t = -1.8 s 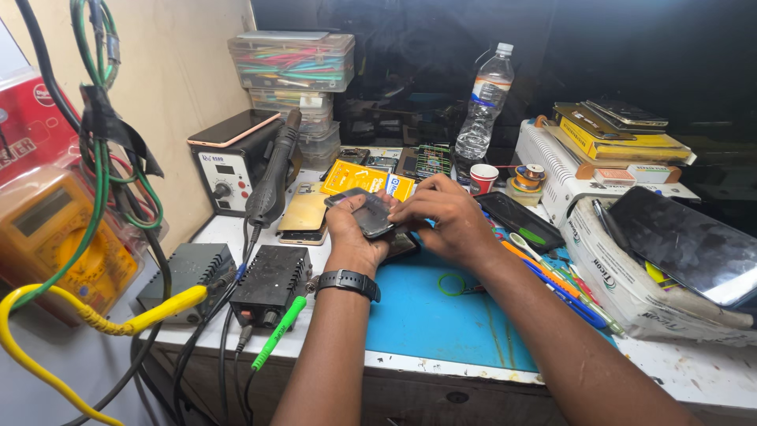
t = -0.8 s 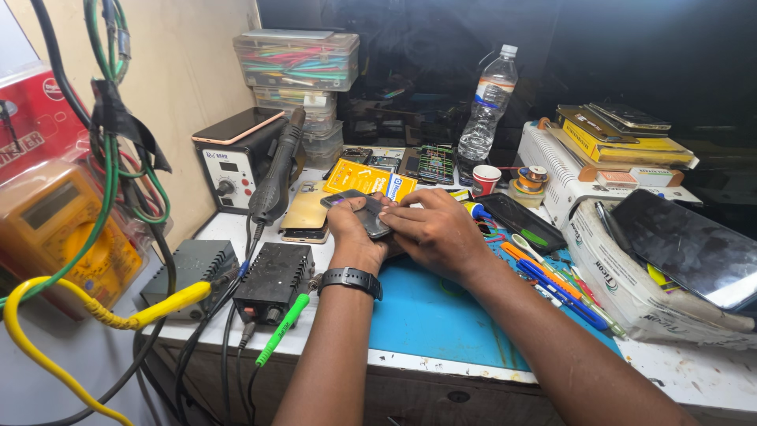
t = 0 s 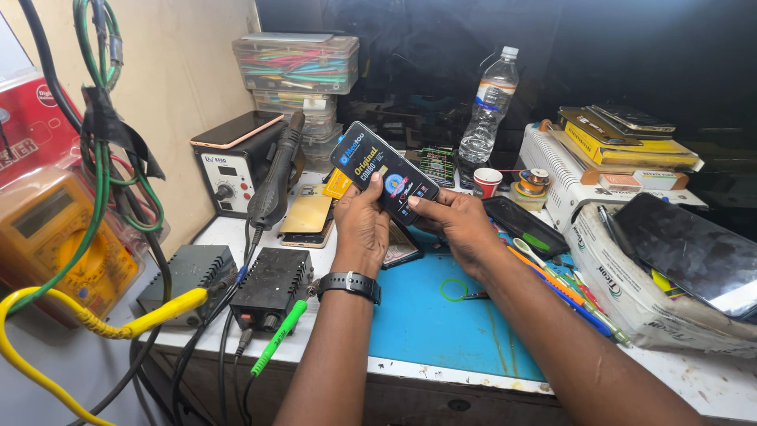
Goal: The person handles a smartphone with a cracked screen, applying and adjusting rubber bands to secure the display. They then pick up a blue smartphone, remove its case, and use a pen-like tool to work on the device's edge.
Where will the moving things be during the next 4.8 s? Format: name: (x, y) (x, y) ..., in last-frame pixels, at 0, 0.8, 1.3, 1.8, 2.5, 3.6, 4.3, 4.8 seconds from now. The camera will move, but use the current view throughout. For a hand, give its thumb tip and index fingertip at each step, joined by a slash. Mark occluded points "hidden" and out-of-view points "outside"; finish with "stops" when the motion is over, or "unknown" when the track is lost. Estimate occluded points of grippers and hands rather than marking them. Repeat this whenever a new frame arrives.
smartphone with printed screen film: (383, 174) (393, 180) (392, 168) (379, 175) (377, 181) (396, 180) (439, 187) (506, 265)
red rubber band: hidden hidden hidden hidden hidden hidden (487, 213) (627, 155)
left hand: (376, 175)/(375, 166) (383, 177)/(382, 168) (410, 188)/(398, 177) (402, 195)/(383, 181) (398, 199)/(381, 183) (413, 196)/(402, 180) (451, 204)/(454, 187) (514, 290)/(515, 256)
right hand: (413, 202)/(408, 200) (417, 208)/(415, 209) (421, 202)/(425, 202) (481, 203)/(489, 186) outside/(725, 239) (476, 220)/(485, 203) (495, 209)/(482, 219) (622, 161)/(655, 85)

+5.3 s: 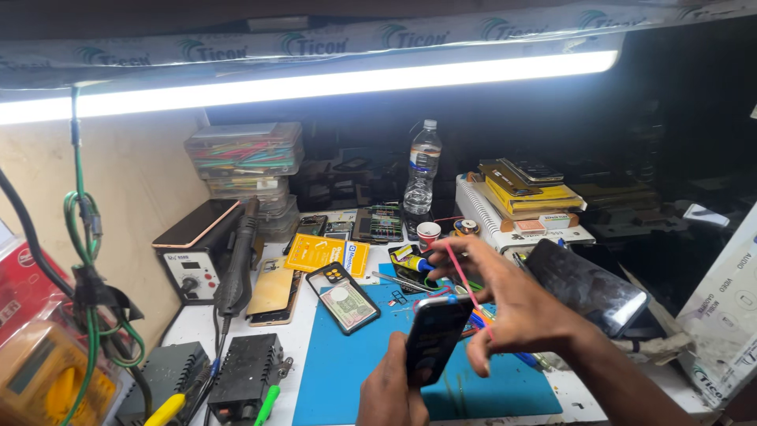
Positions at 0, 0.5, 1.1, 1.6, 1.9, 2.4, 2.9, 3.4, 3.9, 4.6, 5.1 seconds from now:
smartphone with printed screen film: (435, 340) (430, 322) (378, 299) (386, 294) (389, 290) (406, 262) (322, 245) (341, 258) (400, 286) (411, 301) (432, 305)
red rubber band: (464, 284) (449, 318) (389, 291) (397, 285) (401, 283) (409, 260) (393, 280) (371, 257) (418, 279) (428, 296) (440, 294)
left hand: (414, 377)/(407, 338) (433, 352)/(422, 319) (392, 313)/(383, 295) (380, 270)/(399, 261) (373, 257)/(405, 260) (417, 261)/(398, 229) (283, 224)/(331, 210) (293, 245)/(343, 221) (428, 278)/(427, 253) (425, 317)/(430, 293) (431, 323)/(432, 261)
right hand: (465, 369)/(439, 246) (433, 414)/(421, 328) (432, 350)/(428, 312) (435, 335)/(430, 304) (432, 335)/(430, 299) (428, 316)/(424, 296) (561, 332)/(498, 346) (585, 305)/(465, 292) (475, 239)/(418, 286) (439, 266)/(423, 299) (458, 277)/(447, 279)

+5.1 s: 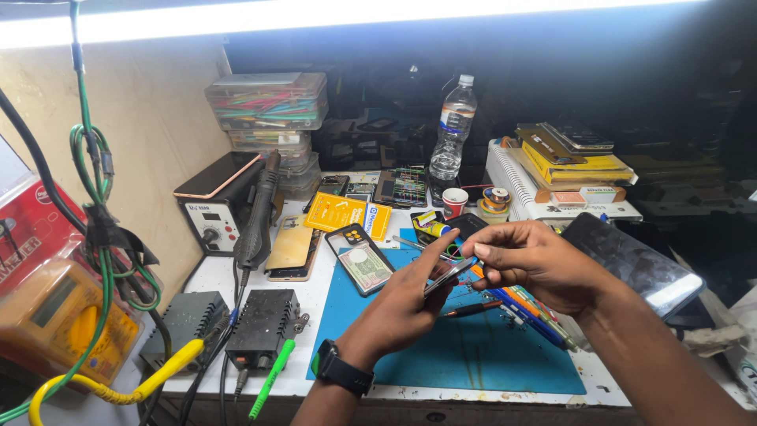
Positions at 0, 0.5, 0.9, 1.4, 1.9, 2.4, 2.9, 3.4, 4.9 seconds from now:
smartphone with printed screen film: (450, 276) (464, 271) (467, 274) (441, 267) (389, 263) (391, 269) (404, 239) (398, 219) (414, 252)
red rubber band: (459, 265) (469, 265) (473, 267) (447, 271) (398, 256) (400, 259) (405, 250) (399, 216) (424, 251)
left hand: (448, 294)/(453, 229) (455, 295)/(463, 231) (474, 297)/(455, 232) (437, 236)/(455, 223) (327, 237)/(392, 224) (329, 253)/(385, 235) (358, 228)/(391, 231) (391, 213)/(357, 207) (398, 209)/(439, 223)
right hand: (481, 248)/(468, 250) (561, 186)/(482, 243) (541, 191)/(473, 248) (524, 211)/(488, 180) (537, 363)/(471, 276) (458, 327)/(457, 281) (440, 257)/(442, 239) (431, 237)/(423, 234) (470, 232)/(470, 236)

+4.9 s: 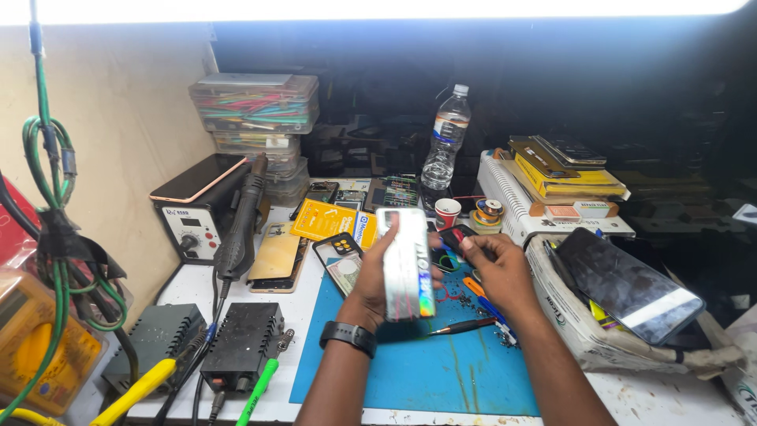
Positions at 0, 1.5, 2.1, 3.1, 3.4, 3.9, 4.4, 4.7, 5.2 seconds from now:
smartphone with printed screen film: (406, 264) (376, 243) (438, 216) (428, 281) (325, 224) (316, 232) (327, 234) (337, 234) (383, 254)
red rubber band: (416, 263) (376, 239) (442, 205) (421, 290) (331, 243) (326, 252) (332, 241) (348, 246) (387, 271)
red rubber band: (459, 237) (428, 271) (491, 238) (454, 190) (452, 191) (408, 261) (421, 263) (420, 266) (431, 239)
left hand: (389, 218)/(432, 233) (329, 211)/(382, 218) (345, 206)/(401, 202) (437, 277)/(449, 268) (318, 208)/(334, 194) (309, 212)/(318, 200) (327, 215)/(322, 209) (338, 221)/(286, 212) (400, 230)/(402, 238)
right hand: (463, 243)/(462, 247) (400, 311)/(422, 235) (480, 219)/(470, 222) (441, 186)/(443, 196) (433, 196)/(426, 184) (404, 273)/(403, 264) (410, 270)/(423, 269) (412, 276)/(424, 272) (413, 238)/(419, 246)

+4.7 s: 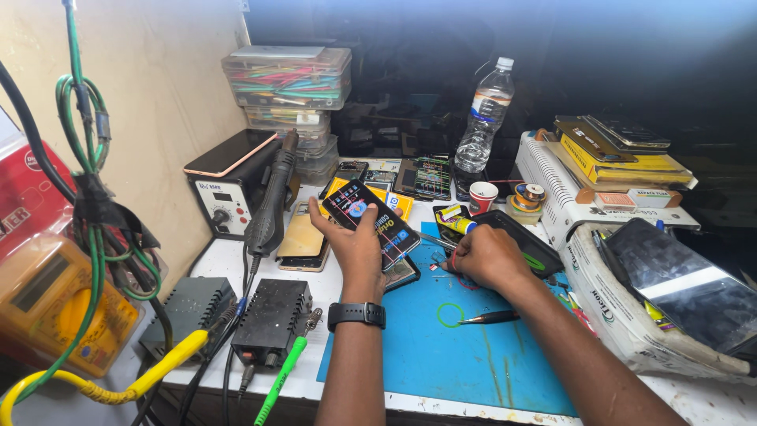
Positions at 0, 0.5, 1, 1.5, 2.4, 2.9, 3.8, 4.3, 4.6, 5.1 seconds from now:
smartphone with printed screen film: (370, 222) (417, 246) (377, 235) (377, 240) (418, 248) (422, 251) (419, 242) stops
red rubber band: (381, 235) (421, 263) (391, 250) (391, 254) (424, 268) (426, 274) (423, 253) stops
red rubber band: (454, 259) (468, 232) (460, 258) (460, 247) (460, 227) (461, 235) (467, 224) (472, 221) (462, 226) (460, 229)
tiny pale phone part: hidden hidden (433, 269) (433, 269) (440, 226) (441, 233) (438, 217) (435, 215) (441, 219) (441, 220)
left hand: (372, 209)/(319, 198) (437, 222)/(438, 229) (381, 207)/(384, 213) (376, 213)/(380, 211) (438, 227)/(438, 228) (441, 234)/(438, 236) (431, 218)/(435, 217) stops
right hand: (445, 269)/(458, 266) (450, 230)/(455, 239) (444, 247)/(449, 249) (440, 268)/(440, 263) (448, 226)/(445, 227) (451, 232)/(450, 234) (457, 223)/(453, 224) (458, 217)/(456, 221) (449, 224)/(446, 229) (449, 228)/(448, 230)

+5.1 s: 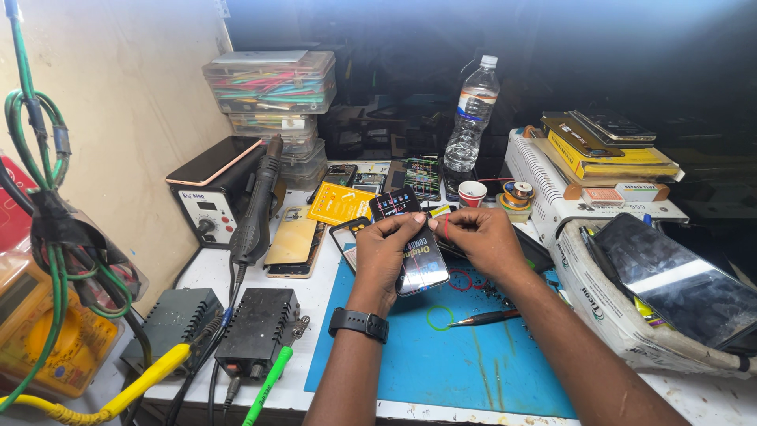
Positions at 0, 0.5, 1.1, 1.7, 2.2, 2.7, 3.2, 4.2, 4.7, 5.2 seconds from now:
smartphone with printed screen film: (409, 240) (413, 241) (413, 240) (370, 234) (376, 236) (399, 244) (401, 244) (410, 250) stops
red rubber band: (414, 253) (417, 260) (418, 262) (378, 245) (382, 245) (403, 252) (406, 256) (413, 270) stops
red rubber band: (446, 227) (455, 219) (449, 219) (439, 254) (454, 233) (468, 213) (467, 207) (458, 222) (456, 225) (451, 227)
tiny pale phone part: (427, 219) (433, 216) (432, 218) (378, 201) (383, 205) (416, 218) (417, 221) (432, 230) stops
left hand: (420, 217)/(424, 216) (427, 218)/(429, 215) (429, 220)/(431, 220) (371, 204)/(375, 204) (382, 207)/(385, 207) (413, 219)/(416, 222) (416, 221)/(419, 223) (429, 232)/(432, 235) (432, 234)/(432, 237) (436, 237)/(434, 239)
right hand: (435, 226)/(434, 228) (441, 213)/(438, 212) (439, 215)/(438, 215) (426, 259)/(430, 243) (428, 270)/(432, 265) (459, 212)/(453, 207) (458, 209)/(448, 201) (446, 221)/(440, 219) (444, 225)/(440, 224) (443, 227)/(439, 225)

